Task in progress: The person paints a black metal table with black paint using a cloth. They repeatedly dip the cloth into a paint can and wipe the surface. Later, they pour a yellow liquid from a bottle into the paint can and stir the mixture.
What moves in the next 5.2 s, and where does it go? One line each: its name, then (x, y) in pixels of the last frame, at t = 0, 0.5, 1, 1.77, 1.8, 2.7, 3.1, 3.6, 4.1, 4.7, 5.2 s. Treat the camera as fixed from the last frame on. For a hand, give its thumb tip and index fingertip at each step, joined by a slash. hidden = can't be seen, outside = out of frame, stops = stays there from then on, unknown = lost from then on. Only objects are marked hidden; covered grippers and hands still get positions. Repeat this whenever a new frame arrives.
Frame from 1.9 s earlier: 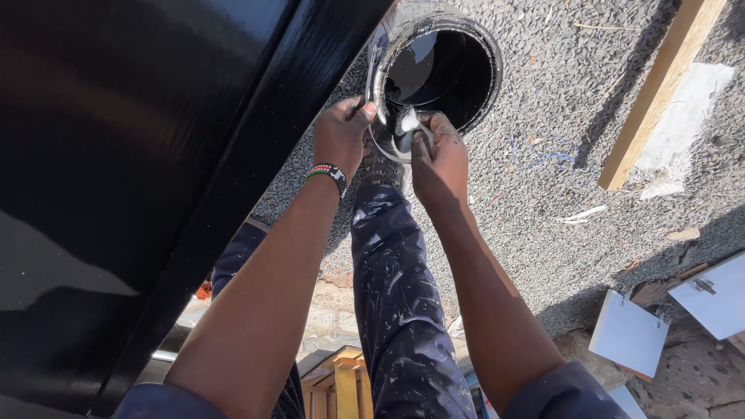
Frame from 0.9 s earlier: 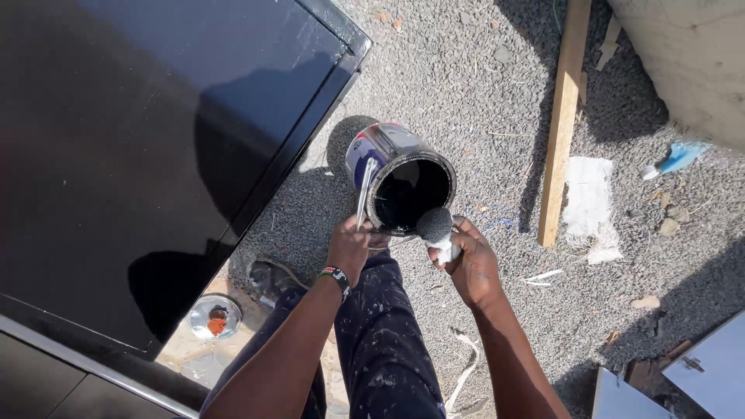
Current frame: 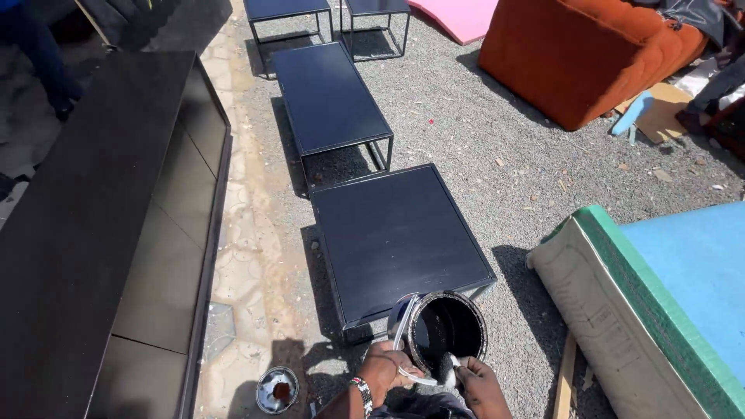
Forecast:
open can of black paint: (440, 332) (476, 333) (561, 268) (561, 179) (559, 174) (469, 87) (436, 50) (400, 42) outside outside outside
paint-stained white cloth pad: (448, 370) (486, 356) (621, 315) (657, 243) (653, 237) (537, 85) (479, 31) (435, 27) (444, 11) outside outside
left hand: (411, 360)/(396, 344) (447, 358)/(428, 339) (542, 298)/(533, 293) (553, 198)/(530, 194) (549, 194)/(533, 188) (470, 98)/(465, 98) (444, 52)/(436, 58) (404, 39)/(398, 45) outside/(399, 1) outside outside
right hand: (455, 367)/(456, 370) (493, 351)/(499, 357) (625, 308)/(621, 311) (669, 238)/(661, 238) (664, 231)/(658, 231) (545, 81)/(540, 80) (485, 33)/(481, 30) (440, 26)/(436, 26) (450, 7)/(446, 9) outside outside

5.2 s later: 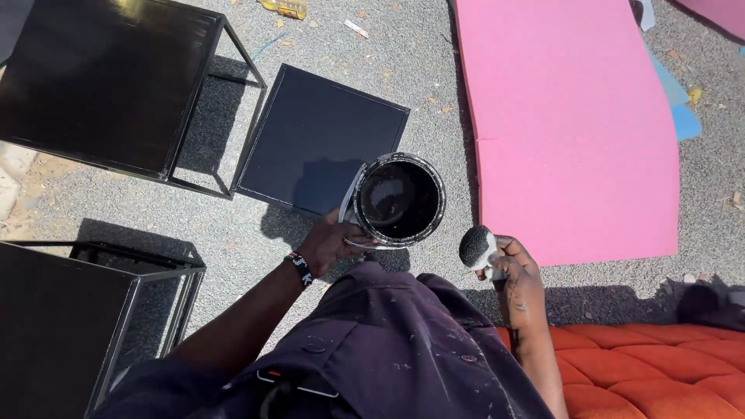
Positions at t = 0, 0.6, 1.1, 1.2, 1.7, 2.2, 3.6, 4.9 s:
open can of black paint: (397, 200) (460, 89) (416, 20) (405, 14) outside (309, 21) (290, 55) (290, 55)
paint-stained white cloth pad: (480, 249) (583, 116) outside outside outside outside (281, 24) (295, 45)
plastic bottle of yellow liquid: (284, 7) (284, 7) (284, 7) (284, 7) (284, 7) (284, 7) outside (323, 22)
left hand: (359, 230)/(359, 209) (443, 121)/(437, 109) (415, 43)/(407, 61) (408, 39)/(402, 81) outside/(363, 3) (328, 30)/(322, 47) (284, 12)/(287, 10) (299, 36)/(302, 41)
right hand: (496, 263)/(494, 247) (602, 121)/(585, 108) outside outside outside outside outside (335, 23)/(323, 27)

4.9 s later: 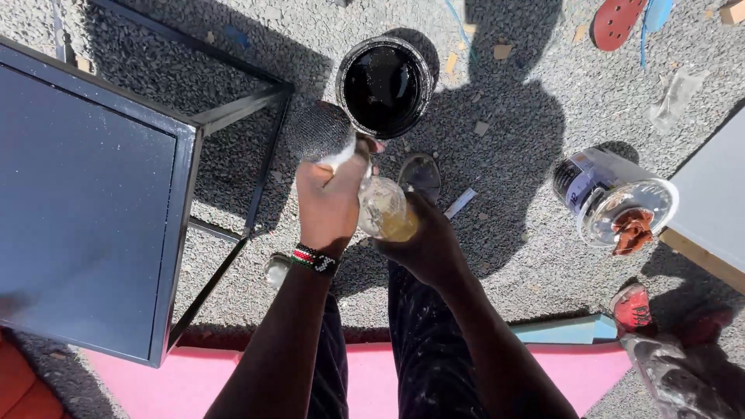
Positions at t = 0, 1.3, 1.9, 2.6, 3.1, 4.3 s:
paint-stained white cloth pad: (324, 137) (365, 160) (356, 154) (355, 143) (340, 136) (353, 118)
plastic bottle of yellow liquid: (388, 211) (408, 200) (409, 194) (407, 187) (415, 160) (418, 152)
left hand: (346, 154)/(336, 158) (365, 191)/(358, 182) (371, 180)/(365, 190) (361, 165)/(357, 172) (353, 149)/(350, 148) (373, 131)/(367, 128)
right hand: (370, 246)/(394, 198) (404, 224)/(419, 180) (406, 207)/(420, 172) (403, 198)/(419, 165) (407, 192)/(435, 166) (408, 182)/(436, 157)

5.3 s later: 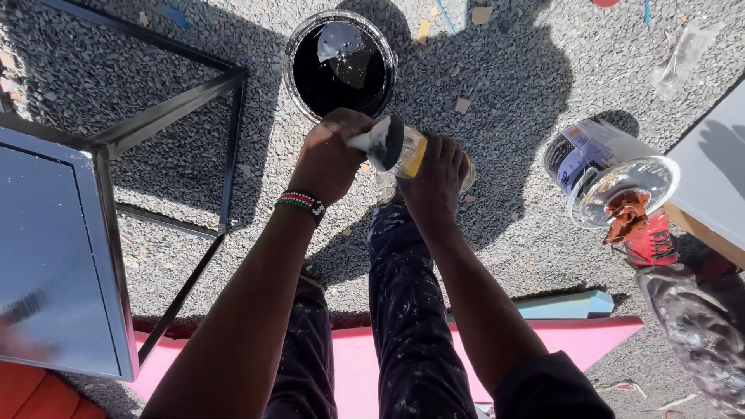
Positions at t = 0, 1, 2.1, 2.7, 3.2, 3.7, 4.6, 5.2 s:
paint-stained white cloth pad: (382, 142) (288, 104) (303, 97) (367, 112) (419, 123) (438, 113) (474, 165) (479, 141)
plastic bottle of yellow liquid: (417, 155) (391, 147) (380, 147) (408, 161) (438, 168) (452, 171) (459, 199) (463, 179)
white bottle cap: hidden (317, 142) hidden hidden (426, 136) (438, 146) hidden hidden
left hand: (363, 147)/(375, 129) (308, 118)/(309, 122) (332, 118)/(323, 117) (381, 133)/(361, 138) (425, 142)/(411, 146) (439, 149)/(438, 134) (459, 149)/(478, 138) (459, 145)/(471, 123)
right hand: (406, 173)/(425, 139) (384, 180)/(411, 151) (367, 174)/(397, 139) (401, 184)/(427, 149) (429, 186)/(463, 157) (447, 188)/(479, 161) (451, 209)/(458, 170) (459, 195)/(469, 156)

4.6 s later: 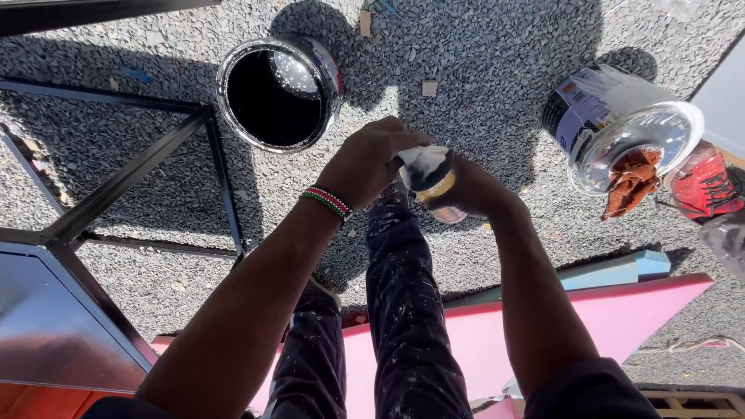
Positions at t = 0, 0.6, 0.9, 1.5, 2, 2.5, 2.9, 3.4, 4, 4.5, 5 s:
open can of black paint: (279, 93) (279, 93) (279, 93) (282, 95) (298, 96) (298, 228) outside outside outside outside outside
paint-stained white cloth pad: (424, 166) (433, 136) (410, 103) (401, 134) (413, 175) (459, 333) outside hidden hidden hidden hidden
plastic bottle of yellow liquid: (438, 192) (441, 171) (476, 115) (539, 78) stops
white bottle cap: hidden hidden (471, 66) (564, 15) (564, 15) (564, 15) (564, 15) hidden hidden hidden hidden
left hand: (405, 154)/(423, 137) (411, 145)/(421, 119) (412, 121)/(405, 127) (282, 151)/(264, 127) (329, 153)/(326, 146) (332, 285)/(331, 256) outside outside outside outside outside
right hand: (422, 209)/(428, 164) (430, 192)/(439, 147) (444, 155)/(506, 122) (391, 145)/(388, 143) (400, 187)/(400, 184) (457, 352)/(444, 332) outside outside outside outside outside

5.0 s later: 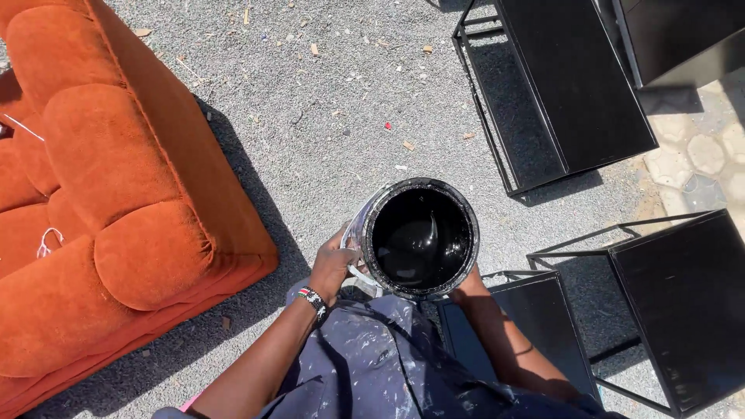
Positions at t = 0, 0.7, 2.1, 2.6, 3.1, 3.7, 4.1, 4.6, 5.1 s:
open can of black paint: (416, 237) (388, 161) (388, 177) (388, 186) (376, 183) (384, 210) (387, 202) (385, 205) (394, 210)
left hand: (357, 262)/(349, 224) (323, 153)/(335, 134) (323, 162)/(341, 141) (326, 167)/(348, 149) (317, 169)/(340, 155) (325, 186)/(350, 170) (331, 179)/(356, 166) (333, 179)/(357, 165) (337, 185)/(360, 172)
right hand: (469, 267)/(460, 268) (415, 225)/(409, 228) (391, 170)/(388, 173) (385, 207)/(382, 209) (383, 257)/(380, 267) (405, 287)/(395, 276) (386, 281)/(393, 283) (409, 275)/(399, 280) (420, 264)/(406, 271)

